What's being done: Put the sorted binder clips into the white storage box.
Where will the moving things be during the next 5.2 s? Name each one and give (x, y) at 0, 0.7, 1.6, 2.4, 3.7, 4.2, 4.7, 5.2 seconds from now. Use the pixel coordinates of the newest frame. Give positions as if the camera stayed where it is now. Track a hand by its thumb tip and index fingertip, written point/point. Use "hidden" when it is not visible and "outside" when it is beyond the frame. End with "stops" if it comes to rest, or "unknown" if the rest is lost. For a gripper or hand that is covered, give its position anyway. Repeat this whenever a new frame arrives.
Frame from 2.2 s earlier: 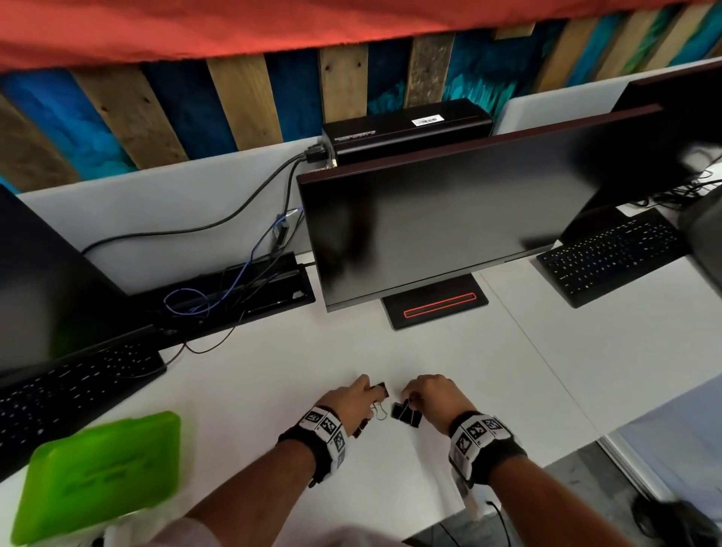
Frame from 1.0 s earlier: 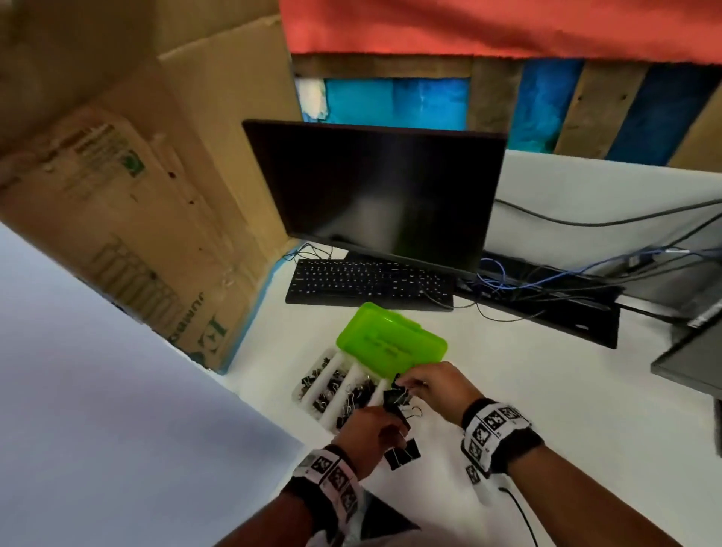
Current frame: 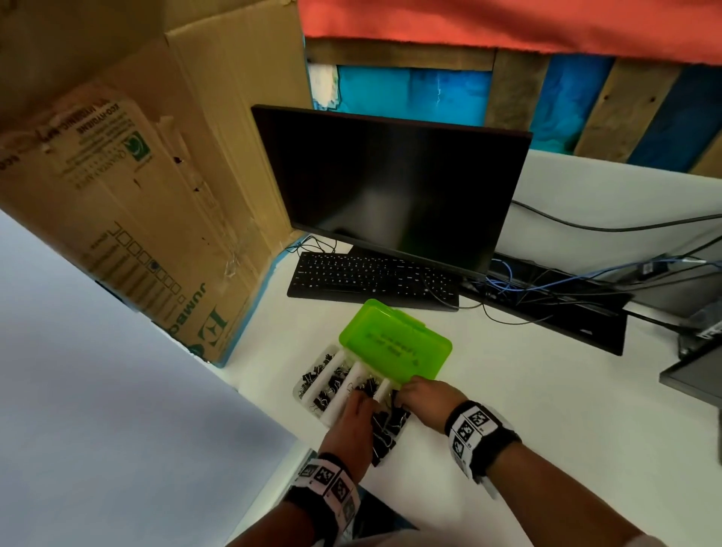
left hand: (371, 423)/(381, 404) (389, 448)/(384, 421) (379, 464)/(380, 433) (379, 442)/(374, 422) (373, 449)/(372, 439) (374, 442)/(374, 437) (382, 419)/(378, 418) (372, 437)/(379, 417)
right hand: (415, 398)/(397, 399) (445, 392)/(436, 376) (397, 438)/(398, 429) (406, 443)/(406, 443) (384, 414)/(365, 401) (405, 425)/(366, 386) (381, 425)/(376, 406) (396, 403)/(384, 404)

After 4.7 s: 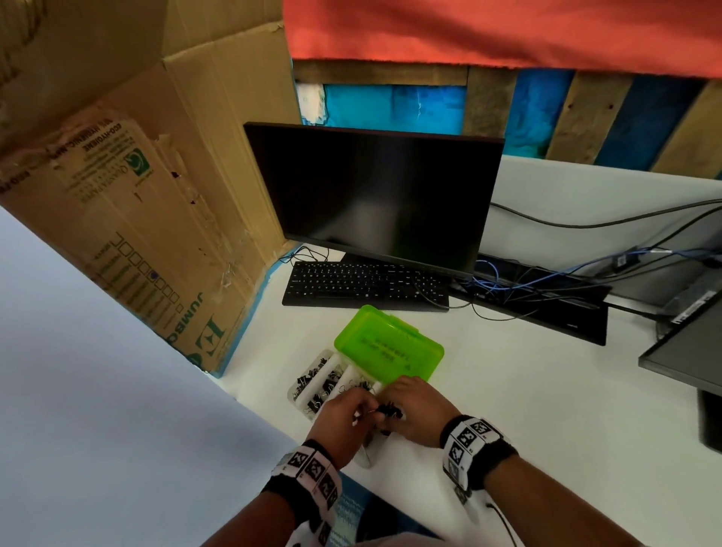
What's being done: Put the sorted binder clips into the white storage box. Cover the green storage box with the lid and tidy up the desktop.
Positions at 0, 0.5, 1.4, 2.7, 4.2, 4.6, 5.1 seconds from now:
white storage box with green lid: (367, 379) (367, 379) (367, 379) (365, 382) (408, 412) stops
left hand: (379, 415)/(375, 413) (371, 434)/(377, 416) (367, 446)/(357, 437) (300, 399)/(289, 382) (374, 396)/(373, 368) (382, 465)/(420, 410) (384, 447)/(423, 414)
right hand: (378, 421)/(373, 403) (392, 401)/(381, 402) (384, 455)/(378, 460) (415, 376)/(433, 360) (469, 461)/(463, 446) (463, 465)/(460, 462) (479, 457)/(476, 438)

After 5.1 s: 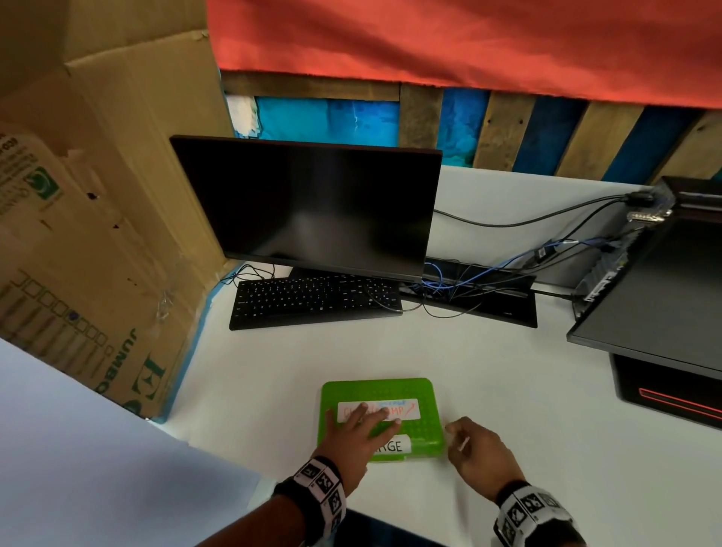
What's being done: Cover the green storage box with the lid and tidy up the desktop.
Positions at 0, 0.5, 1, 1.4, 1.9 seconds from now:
left hand: (361, 461)/(396, 419) (376, 472)/(397, 430) (374, 463)/(391, 423) (370, 457)/(390, 425) (359, 504)/(377, 441)
right hand: (452, 450)/(446, 433) (436, 474)/(426, 440) (400, 479)/(401, 439) (403, 479)/(395, 442) (403, 471)/(394, 438)

